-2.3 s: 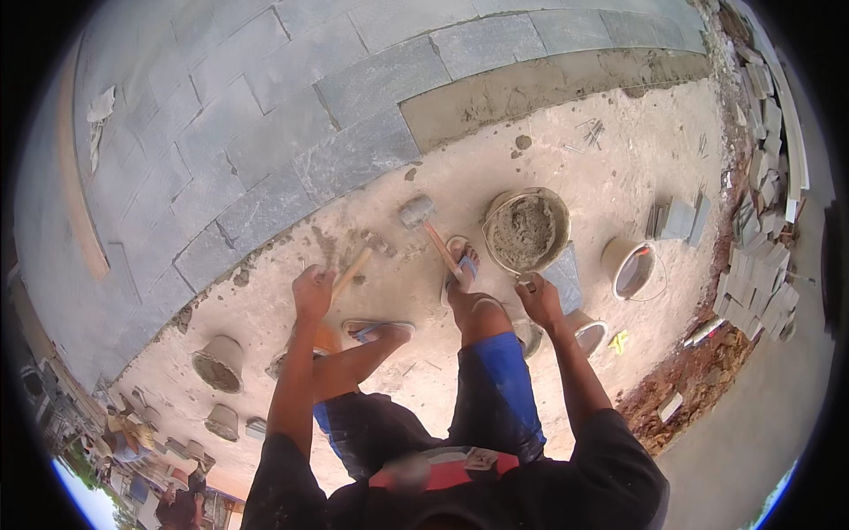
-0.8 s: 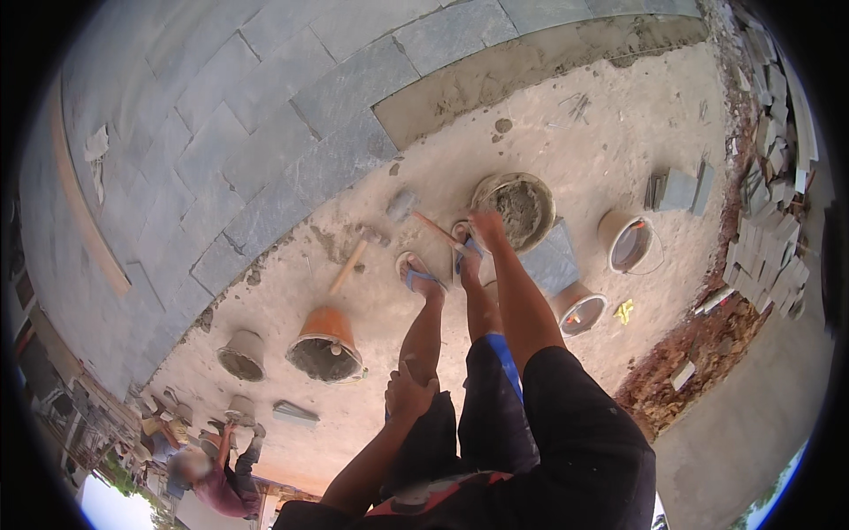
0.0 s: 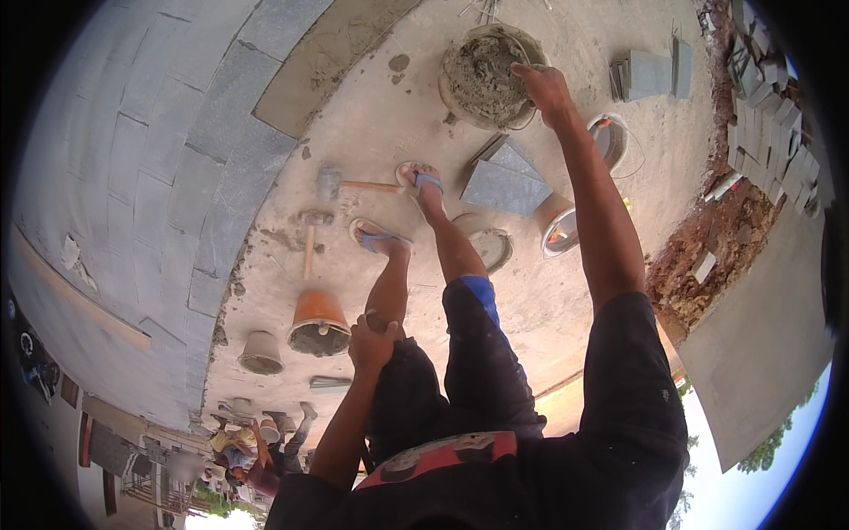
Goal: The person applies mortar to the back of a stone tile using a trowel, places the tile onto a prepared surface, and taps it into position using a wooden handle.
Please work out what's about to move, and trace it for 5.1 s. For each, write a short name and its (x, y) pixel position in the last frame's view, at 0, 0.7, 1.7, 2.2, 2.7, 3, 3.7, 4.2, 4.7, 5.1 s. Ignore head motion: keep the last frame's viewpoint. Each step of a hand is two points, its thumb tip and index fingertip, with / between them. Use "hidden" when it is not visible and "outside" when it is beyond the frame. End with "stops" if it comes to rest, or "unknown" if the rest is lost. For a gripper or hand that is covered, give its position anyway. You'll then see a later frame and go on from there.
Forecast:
small beige bucket with wire handle: (484, 245) (484, 245) (494, 264) (511, 278) stops
grey rectangular stone tile: (505, 188) (505, 188) (505, 188) (505, 188) (487, 192) (492, 186) (495, 199) (411, 303) (298, 369) (277, 375)
left hand: (395, 326)/(369, 313) (375, 329)/(351, 312) (376, 329)/(350, 309) (394, 350)/(367, 331) (423, 365)/(403, 354) (424, 367)/(409, 358) (426, 367)/(412, 360) (430, 342)/(385, 336) (369, 353)/(311, 329) (308, 363)/(292, 331)
right hand: (512, 66)/(518, 82) (513, 246)/(523, 240) (511, 293)/(510, 304) (505, 293)/(510, 291) (501, 203)/(516, 170) (498, 185)/(514, 152) (503, 186)/(505, 166) (439, 281)/(437, 266) (308, 345)/(312, 330) (287, 360)/(281, 341)

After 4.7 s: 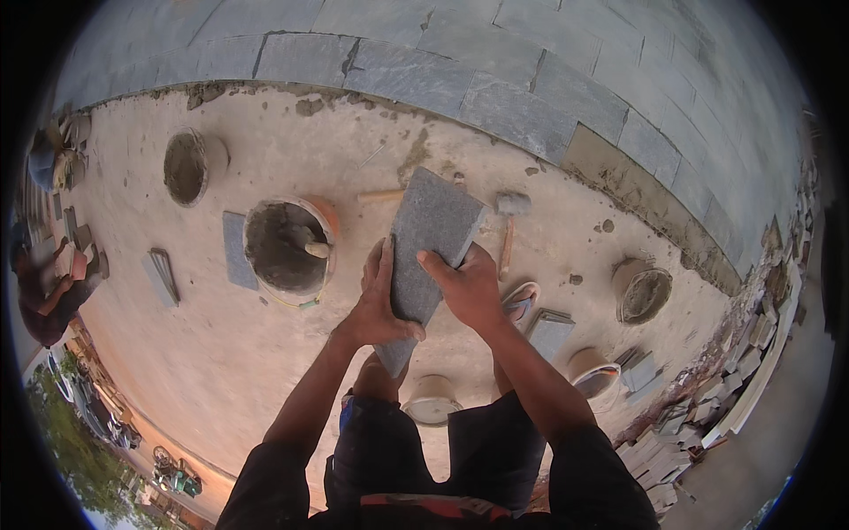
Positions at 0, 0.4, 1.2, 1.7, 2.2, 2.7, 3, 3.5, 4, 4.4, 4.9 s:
grey rectangular stone tile: (424, 258) (330, 214) (264, 303) (262, 299) (261, 299) (266, 300) (276, 292) (286, 282) (278, 266) (272, 262) (264, 267)
wooden-handled trowel: (308, 245) (305, 246) (299, 248) (298, 236) (296, 243) (266, 278) (264, 266) (280, 237) (328, 291) (341, 308) (335, 307)
left hand: (426, 343)/(380, 240) (338, 257)/(339, 207) (251, 334)/(255, 290) (248, 331)/(255, 283) (248, 330)/(254, 284) (250, 333)/(249, 288) (250, 324)/(250, 276) (259, 311)/(260, 268) (249, 296)/(250, 252) (246, 295)/(243, 252) (242, 301)/(236, 262)
right hand: (425, 254)/(432, 250) (350, 220)/(362, 198) (317, 237)/(319, 231) (310, 220)/(310, 215) (315, 241)/(322, 228) (308, 271)/(289, 252) (312, 255)/(294, 239) (318, 225)/(308, 202) (354, 279)/(368, 270) (366, 293)/(382, 285) (370, 296)/(375, 278)

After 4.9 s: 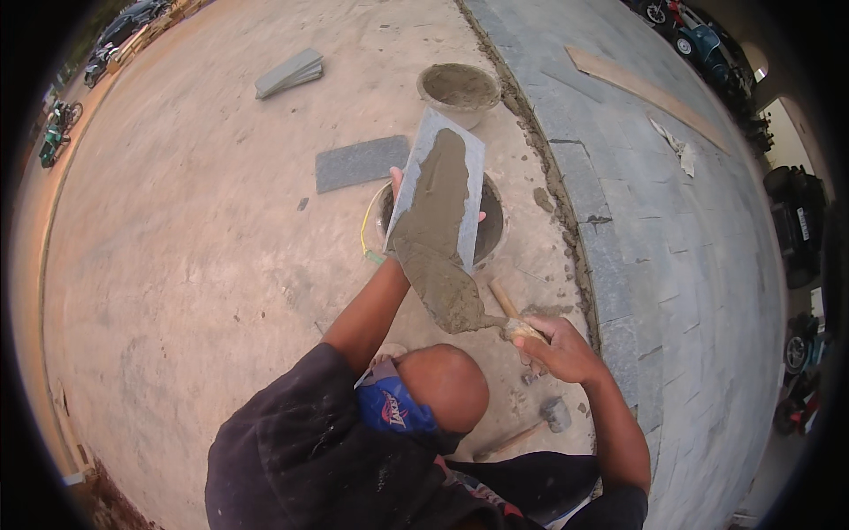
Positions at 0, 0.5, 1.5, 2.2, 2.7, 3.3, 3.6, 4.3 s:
grey rectangular stone tile: (436, 195) (447, 216) (452, 218) (454, 222) (453, 224) (444, 196) (455, 203) (454, 188)
wooden-handled trowel: (463, 305) (526, 195) (539, 204) (548, 226) (527, 230) (501, 327) (502, 239) (477, 313)
left hand: (393, 168)/(449, 156) (416, 179)/(479, 178) (420, 186)/(481, 186) (418, 187)/(466, 186) (422, 188)/(471, 185) (407, 169)/(459, 157) (418, 179)/(474, 175) (411, 164)/(461, 156)
right hand: (515, 341)/(515, 336) (552, 238)/(566, 219) (560, 244)/(568, 237) (574, 267)/(580, 264) (568, 255)/(570, 273) (540, 355)/(543, 359) (538, 267)/(528, 278) (519, 340)/(513, 345)

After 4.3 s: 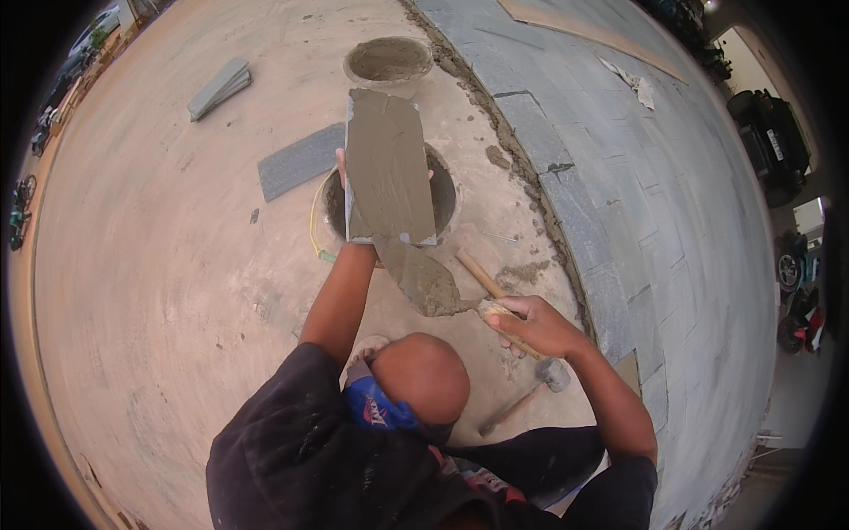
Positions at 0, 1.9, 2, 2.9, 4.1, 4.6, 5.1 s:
grey rectangular stone tile: (389, 167) (700, 130) (702, 126) (725, 233) (702, 210) (704, 221) (700, 222)
wooden-handled trowel: (443, 291) (581, 336) (581, 336) (409, 247) (633, 407) (622, 394) (621, 408)
left hand: (338, 153)/(390, 132) (717, 94)/(735, 123) (717, 95)/(734, 123) (683, 69)/(750, 86) (720, 141)/(756, 194) (724, 152)/(760, 201) (709, 156)/(754, 203)
right hand: (488, 316)/(485, 319) (617, 396)/(620, 388) (620, 392)/(624, 382) (409, 250)/(422, 231) (601, 420)/(604, 417) (598, 398)/(603, 397) (599, 412)/(603, 415)

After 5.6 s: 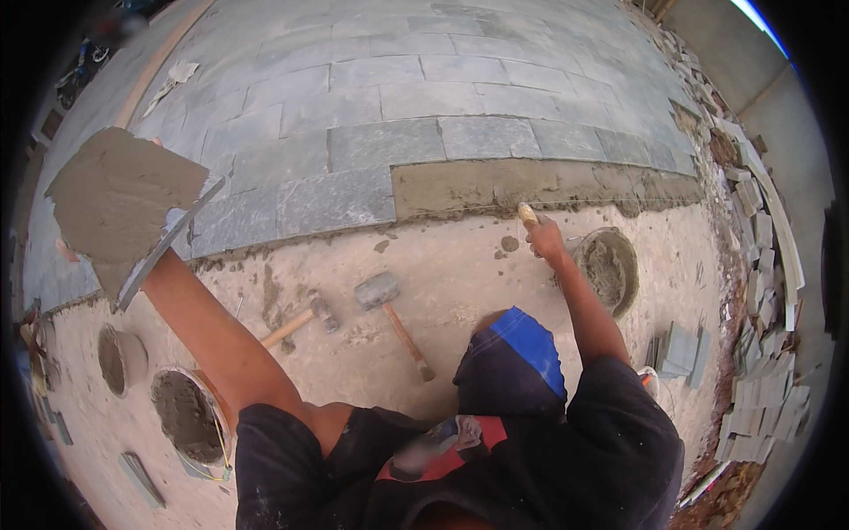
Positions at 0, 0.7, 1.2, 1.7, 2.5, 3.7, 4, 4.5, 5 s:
grey rectangular stone tile: (126, 205) (236, 141) (374, 151) (438, 162) (470, 168) (450, 189) stops
wooden-handled trowel: (520, 204) (445, 315) (470, 301) stops
left hand: (60, 254)/(76, 163) (157, 142)/(220, 77) (304, 137)/(355, 104) (382, 150)/(386, 157) (444, 200)/(444, 203) (432, 217)/(433, 220) (432, 216)/(433, 220) (432, 215)/(435, 222) (435, 216)/(432, 231)
right hand: (528, 223)/(529, 225) (490, 330)/(485, 319) (453, 229)/(478, 196) (504, 194)/(518, 183) (536, 167)/(532, 167) (508, 175)/(505, 178) (508, 176)/(505, 179) (504, 180)/(508, 183) (500, 180)/(509, 183)

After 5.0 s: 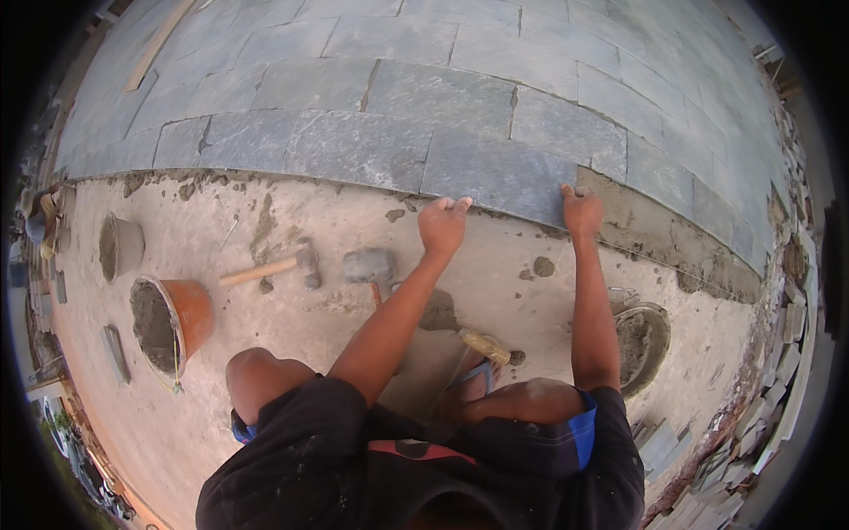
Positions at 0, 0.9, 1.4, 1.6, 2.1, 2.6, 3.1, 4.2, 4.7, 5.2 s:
grey rectangular stone tile: (499, 175) (500, 178) (509, 166) (516, 160) (549, 136) (541, 151) (512, 175) (502, 173) stops
left hand: (468, 200)/(459, 216) (440, 185)/(423, 166) (453, 175)/(432, 162) (470, 144)/(446, 123) (492, 119)/(476, 118) (514, 151)/(517, 155) (499, 196)/(495, 209) (494, 202)/(492, 213) (492, 205)/(484, 228) (496, 210)/(483, 198)
right hand: (564, 186)/(573, 192) (566, 187)/(570, 195) (588, 160)/(584, 164) (582, 154)/(584, 158) (676, 148)/(701, 140) (580, 222)/(569, 215) (591, 183)/(600, 184) (573, 168)/(588, 170) (565, 171)/(585, 170) (555, 173)/(581, 173)

